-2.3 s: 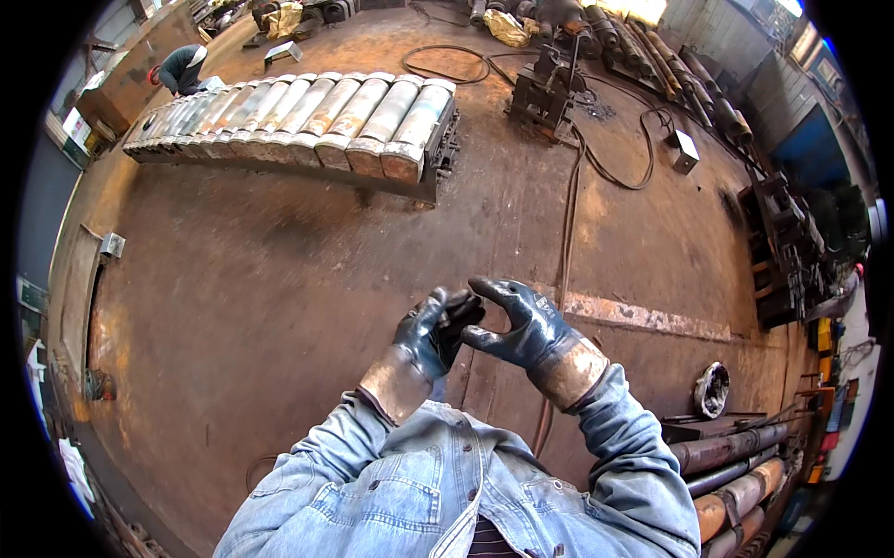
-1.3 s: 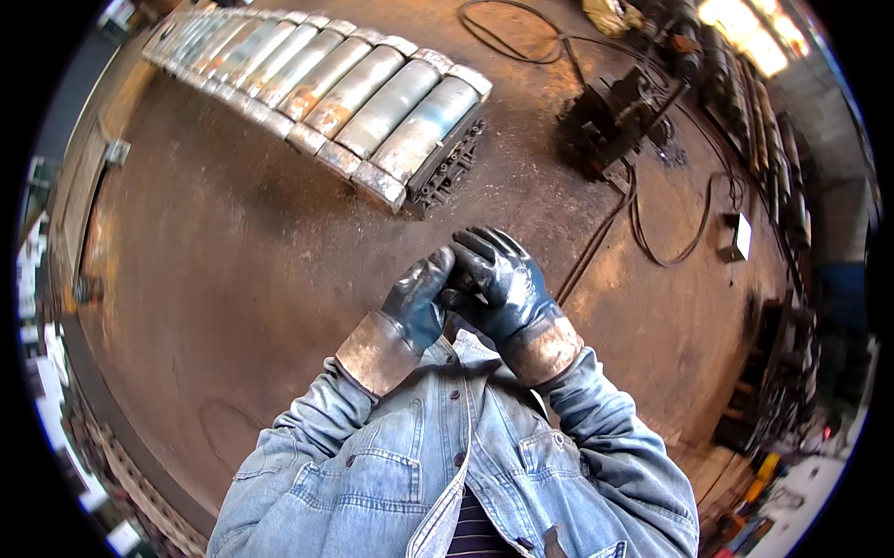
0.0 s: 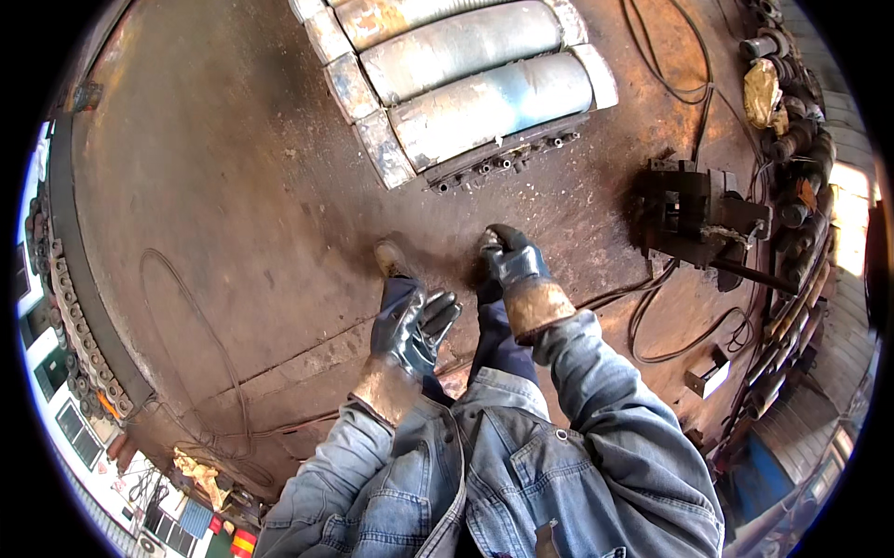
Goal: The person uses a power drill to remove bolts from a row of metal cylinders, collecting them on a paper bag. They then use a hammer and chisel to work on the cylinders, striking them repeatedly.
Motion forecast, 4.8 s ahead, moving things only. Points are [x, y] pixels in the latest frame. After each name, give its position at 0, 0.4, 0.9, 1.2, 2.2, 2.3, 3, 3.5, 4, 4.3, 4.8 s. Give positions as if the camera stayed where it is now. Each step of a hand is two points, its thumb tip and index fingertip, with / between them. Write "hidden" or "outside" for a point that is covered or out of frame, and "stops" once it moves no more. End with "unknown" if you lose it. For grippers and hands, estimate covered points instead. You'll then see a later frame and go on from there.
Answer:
left hand: [415, 293]/[438, 294] [400, 293]/[418, 291] [387, 292]/[406, 291] [396, 291]/[411, 288] [386, 284]/[405, 285] [385, 283]/[403, 283] [406, 228]/[450, 232] [440, 240]/[466, 242] [469, 259]/[467, 266] [451, 278]/[453, 264] [440, 279]/[442, 266]
right hand: [487, 243]/[493, 229] [463, 187]/[475, 175] [459, 190]/[476, 180] [460, 192]/[480, 183] [460, 191]/[481, 186] [460, 191]/[481, 186] [437, 267]/[431, 268] [483, 224]/[458, 228] [474, 236]/[458, 244] [502, 234]/[512, 234] [552, 166]/[571, 163]

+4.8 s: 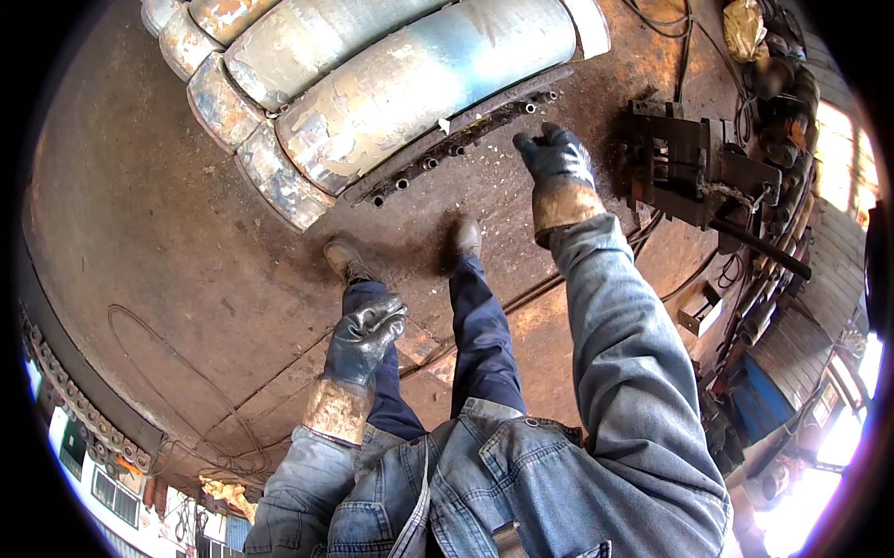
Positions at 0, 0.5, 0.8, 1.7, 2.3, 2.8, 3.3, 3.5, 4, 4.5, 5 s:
left hand: [398, 323]/[397, 302] [398, 323]/[397, 304] [403, 322]/[403, 302] [409, 321]/[408, 301] [288, 428]/[281, 419] [234, 489]/[235, 480] [255, 487]/[256, 483] [273, 479]/[272, 480] [237, 493]/[237, 493] [222, 492]/[220, 489] [220, 498]/[218, 495]
right hand: [521, 139]/[545, 130] [497, 90]/[518, 77] [499, 90]/[516, 80] [591, 151]/[574, 152] [568, 263]/[557, 252] [190, 338]/[194, 329] [110, 309]/[114, 301] [92, 366]/[91, 354] [120, 416]/[119, 407] [116, 416]/[116, 411] [146, 473]/[143, 467]

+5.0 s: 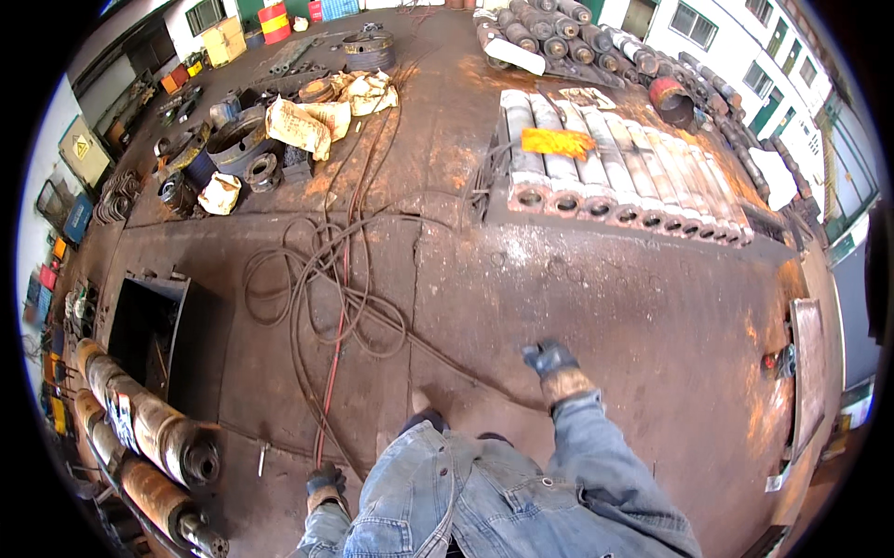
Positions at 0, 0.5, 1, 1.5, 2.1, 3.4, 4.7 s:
left hand: [325, 462]/[334, 468] [323, 257]/[325, 263] [313, 235]/[315, 243] [322, 132]/[321, 134] [364, 97]/[364, 96] [504, 55]/[502, 54] [621, 85]/[619, 85]
right hand: [524, 352]/[534, 351] [549, 357]/[552, 358] [447, 110]/[454, 116] [488, 181]/[494, 189] [470, 57]/[476, 64] [581, 82]/[581, 88] [678, 117]/[678, 122]

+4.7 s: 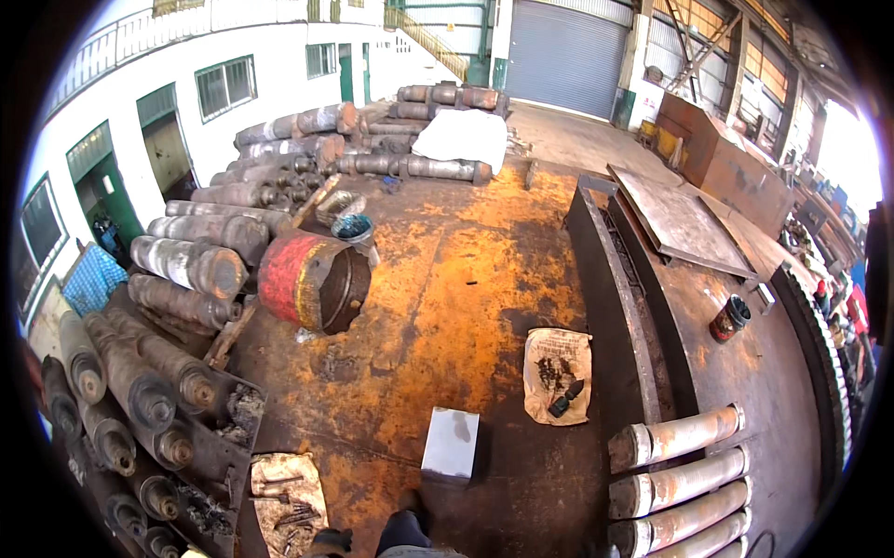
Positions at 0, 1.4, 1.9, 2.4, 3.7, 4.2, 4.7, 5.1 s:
left hand: [347, 540]/[346, 545] [425, 470]/[426, 472] [416, 498]/[410, 499] [527, 418]/[524, 419] [513, 418]/[511, 422] [497, 429]/[496, 433] [469, 541]/[468, 545] outside
right hand: [587, 518]/[593, 517] [586, 443]/[592, 447] [614, 421]/[619, 424] [598, 401]/[604, 405] [561, 429]/[566, 433] [578, 429]/[583, 430] [573, 412]/[577, 408] [502, 434]/[504, 434]

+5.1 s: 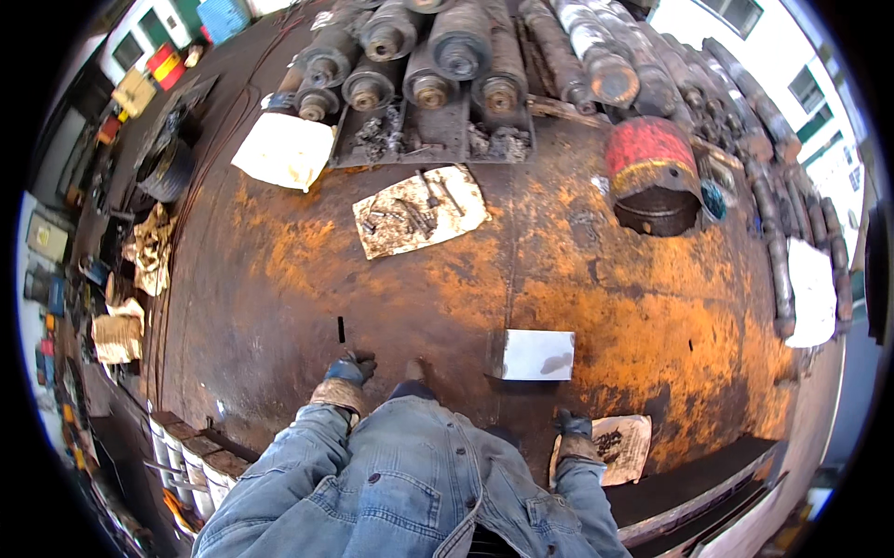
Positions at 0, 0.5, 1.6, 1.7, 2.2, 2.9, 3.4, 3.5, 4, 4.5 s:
long L-shaped steel hex key: [451, 194] [451, 194] [451, 194] [451, 194] [451, 194] [469, 201] [448, 191] [442, 200] [320, 232] [262, 304]
left hand: [376, 364]/[376, 358] [315, 382]/[314, 378] [290, 349]/[292, 347] [298, 364]/[299, 364] [357, 389]/[355, 393] [360, 385]/[362, 393] [336, 381]/[337, 390] [347, 355]/[346, 360] [337, 228]/[352, 230] [261, 285]/[266, 279]
right hand: [562, 411]/[561, 414] [530, 337]/[533, 342] [435, 228]/[446, 228] [447, 231]/[457, 232] [468, 216]/[476, 215] [482, 223]/[486, 223] [459, 206]/[459, 208] [455, 220]/[454, 223] [361, 261]/[362, 266] [287, 280]/[299, 285]

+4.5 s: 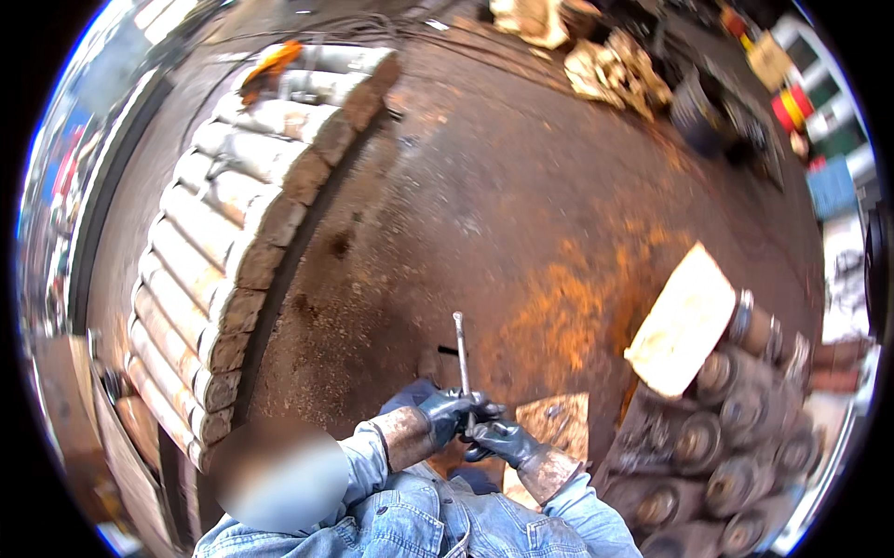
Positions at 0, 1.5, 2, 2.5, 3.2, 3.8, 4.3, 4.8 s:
long L-shaped steel hex key: [464, 364] [260, 204] [261, 262] [283, 243] [271, 281] [267, 450] [206, 462] [188, 463]
hammer with dark handle: hidden [298, 55] [306, 67] [317, 77] [326, 91] [336, 137] [231, 258] [198, 340]
left hand: [480, 395]/[487, 403] [280, 210]/[296, 201] [277, 252]/[293, 238] [291, 214]/[310, 199] [283, 253]/[295, 238] [277, 434]/[283, 414] [213, 451]/[218, 436] [194, 453]/[195, 442]
right hand: [475, 434]/[469, 432] [393, 51]/[402, 36] [328, 42]/[316, 41] [346, 66]/[352, 63] [306, 99]/[309, 99] [346, 149]/[349, 147] [250, 262]/[252, 261] [213, 342]/[214, 339]

